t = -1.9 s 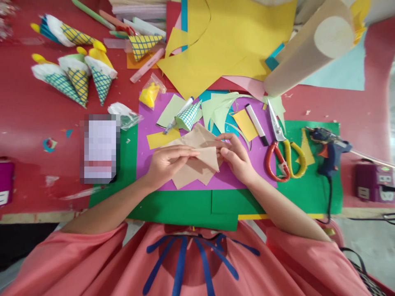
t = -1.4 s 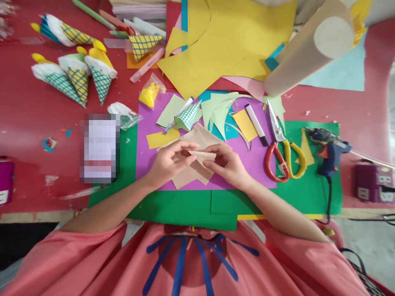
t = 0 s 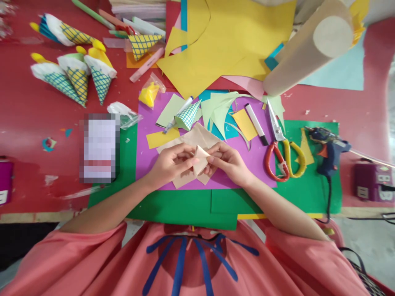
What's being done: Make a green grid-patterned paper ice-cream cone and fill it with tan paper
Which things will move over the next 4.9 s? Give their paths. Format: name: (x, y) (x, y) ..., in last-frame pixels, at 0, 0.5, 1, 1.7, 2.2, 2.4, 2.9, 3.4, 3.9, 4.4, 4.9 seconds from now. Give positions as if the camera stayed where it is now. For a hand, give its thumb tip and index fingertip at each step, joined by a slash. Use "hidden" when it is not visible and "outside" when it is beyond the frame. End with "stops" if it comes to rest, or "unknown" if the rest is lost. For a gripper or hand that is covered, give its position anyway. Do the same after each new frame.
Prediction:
green grid-patterned paper cone: (188, 117) (188, 117) (188, 117) (188, 117) (188, 117) (188, 117) (196, 129) (209, 153) (194, 143) (204, 156) (200, 155)
tan paper sheet: (201, 160) (199, 164) (209, 149) (205, 166) (213, 163) (221, 156) (223, 143) (221, 141) (222, 140) (215, 154) hidden
left hand: (198, 159)/(198, 155) (199, 158)/(199, 160) (198, 168)/(209, 149) (195, 160)/(199, 159) (197, 163)/(208, 159) (186, 138)/(195, 121) (186, 129)/(200, 123) (202, 160)/(214, 132) (188, 148)/(189, 136) (196, 158)/(200, 151) (194, 156)/(196, 148)
right hand: (208, 157)/(207, 156) (214, 162)/(205, 164) (213, 157)/(207, 140) (209, 163)/(207, 153) (207, 165)/(202, 156) (215, 156)/(209, 150) (223, 156)/(216, 138) (217, 148)/(217, 145) (225, 143)/(229, 133) (210, 156)/(213, 157) (214, 162)/(206, 156)

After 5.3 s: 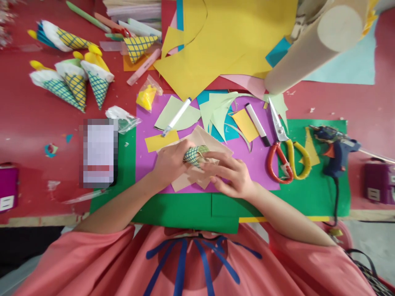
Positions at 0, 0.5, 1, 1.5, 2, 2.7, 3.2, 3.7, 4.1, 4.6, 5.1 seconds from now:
green grid-patterned paper cone: (196, 155) (198, 159) (197, 159) (197, 159) (197, 161) (200, 166) (198, 161) (197, 160) (189, 153) (193, 148) (190, 149)
tan paper sheet: (185, 177) (185, 177) (185, 177) (185, 177) (185, 177) (185, 177) (185, 177) (185, 177) (185, 177) (215, 130) (206, 146)
left hand: (194, 156)/(192, 152) (194, 154)/(195, 154) (194, 154)/(191, 155) (196, 155)/(191, 155) (199, 157)/(193, 158) (205, 162)/(200, 162) (198, 156)/(196, 156) (201, 161)/(201, 152) (192, 154)/(190, 146) (188, 152)/(190, 140) (190, 153)/(192, 142)
right hand: (210, 178)/(199, 167) (204, 180)/(195, 169) (206, 177)/(198, 170) (204, 183)/(198, 168) (203, 179)/(197, 174) (201, 182)/(200, 183) (205, 179)/(196, 177) (206, 183)/(193, 166) (203, 162)/(211, 154) (233, 152)/(237, 155) (207, 178)/(206, 159)

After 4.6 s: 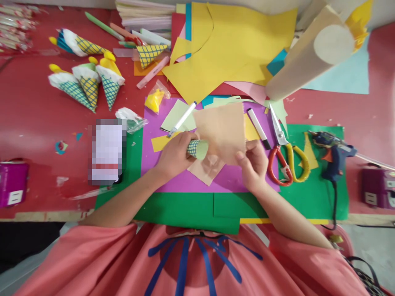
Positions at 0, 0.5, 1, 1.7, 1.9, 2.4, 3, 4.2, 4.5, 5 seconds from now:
green grid-patterned paper cone: (197, 149) (194, 150) (199, 154) (197, 150) (200, 152) (200, 152) (203, 156) (192, 153) (189, 153) (201, 163)
tan paper sheet: (221, 132) (211, 146) (212, 151) (213, 149) (214, 151) (213, 154) (217, 154) (208, 161) (208, 158) (211, 167)
left hand: (192, 153)/(194, 141) (193, 154)/(196, 143) (194, 156)/(199, 146) (193, 155)/(195, 143) (192, 155)/(197, 147) (190, 155)/(199, 147) (195, 156)/(203, 149) (195, 156)/(197, 146) (197, 157)/(196, 147) (200, 162)/(204, 156)
right hand: (236, 153)/(239, 156) (211, 178)/(209, 159) (205, 177)/(202, 169) (215, 168)/(212, 166) (214, 169)/(206, 151) (210, 179)/(205, 161) (206, 179)/(214, 176) (223, 171)/(215, 159) (225, 163)/(218, 152) (202, 185)/(206, 173)

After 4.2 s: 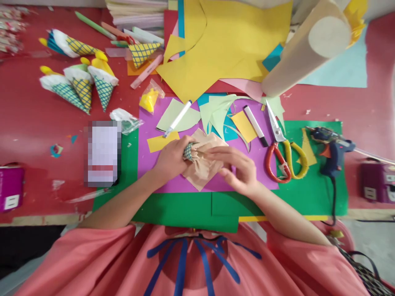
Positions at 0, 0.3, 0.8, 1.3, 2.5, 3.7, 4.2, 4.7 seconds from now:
green grid-patterned paper cone: (189, 152) (185, 153) (198, 162) (188, 154) (194, 159) (197, 163) (193, 160) (194, 161)
left hand: (191, 155)/(193, 145) (194, 156)/(193, 146) (196, 161)/(201, 155) (200, 157)/(195, 148) (200, 159)/(198, 152) (197, 157)/(199, 155) (196, 156)/(198, 151) (194, 154)/(201, 150)
right hand: (219, 170)/(211, 158) (221, 161)/(214, 151) (199, 184)/(203, 173) (206, 177)/(202, 157) (198, 185)/(192, 164) (197, 180)/(190, 164) (205, 176)/(195, 162) (195, 184)/(188, 168)

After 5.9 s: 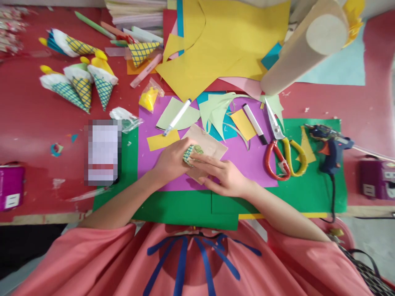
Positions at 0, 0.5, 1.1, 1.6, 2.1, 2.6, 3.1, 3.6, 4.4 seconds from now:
green grid-patterned paper cone: (191, 155) (183, 144) (187, 146) (193, 150) (196, 154) (198, 154) (200, 156) (201, 155) (204, 162)
tan paper sheet: (194, 154) (182, 144) (188, 146) hidden hidden hidden hidden hidden hidden
tan paper sheet: (208, 146) (208, 146) (214, 136) (204, 151) (209, 153) (209, 152) (212, 150) (211, 150) (216, 153)
left hand: (194, 156)/(195, 150) (194, 148)/(187, 137) (189, 150)/(190, 135) (192, 157)/(197, 143) (192, 157)/(200, 144) (190, 157)/(200, 145) (193, 158)/(203, 146) (195, 157)/(203, 146) (200, 159)/(204, 156)
right hand: (202, 181)/(189, 166) (212, 152)/(221, 151) (226, 144)/(227, 148) (207, 178)/(198, 162) (203, 177)/(199, 164) (203, 179)/(198, 159) (207, 166)/(201, 164) (204, 162)/(207, 161) (207, 163)/(212, 168)

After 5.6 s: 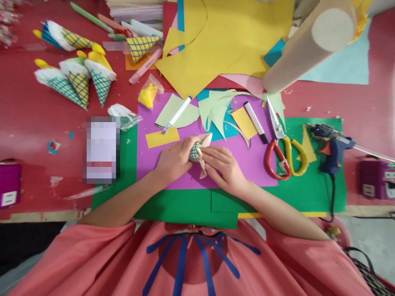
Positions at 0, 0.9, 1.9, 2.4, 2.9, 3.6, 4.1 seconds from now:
green grid-patterned paper cone: (195, 151) (198, 153) (203, 157) (201, 152) (195, 150) (203, 155) (199, 150)
tan paper sheet: (203, 151) (205, 146) (211, 153) (206, 151) (202, 149) (208, 154) (203, 147)
left hand: (189, 155)/(196, 142) (200, 153)/(202, 143) (200, 163)/(209, 147) (194, 154)/(205, 143) (197, 157)/(202, 140) (200, 161)/(207, 145) (196, 155)/(204, 137)
right hand: (205, 166)/(194, 156) (205, 161)/(198, 159) (209, 158)/(213, 153) (208, 159)/(204, 157) (209, 163)/(199, 152) (214, 158)/(207, 152) (210, 160)/(203, 155)

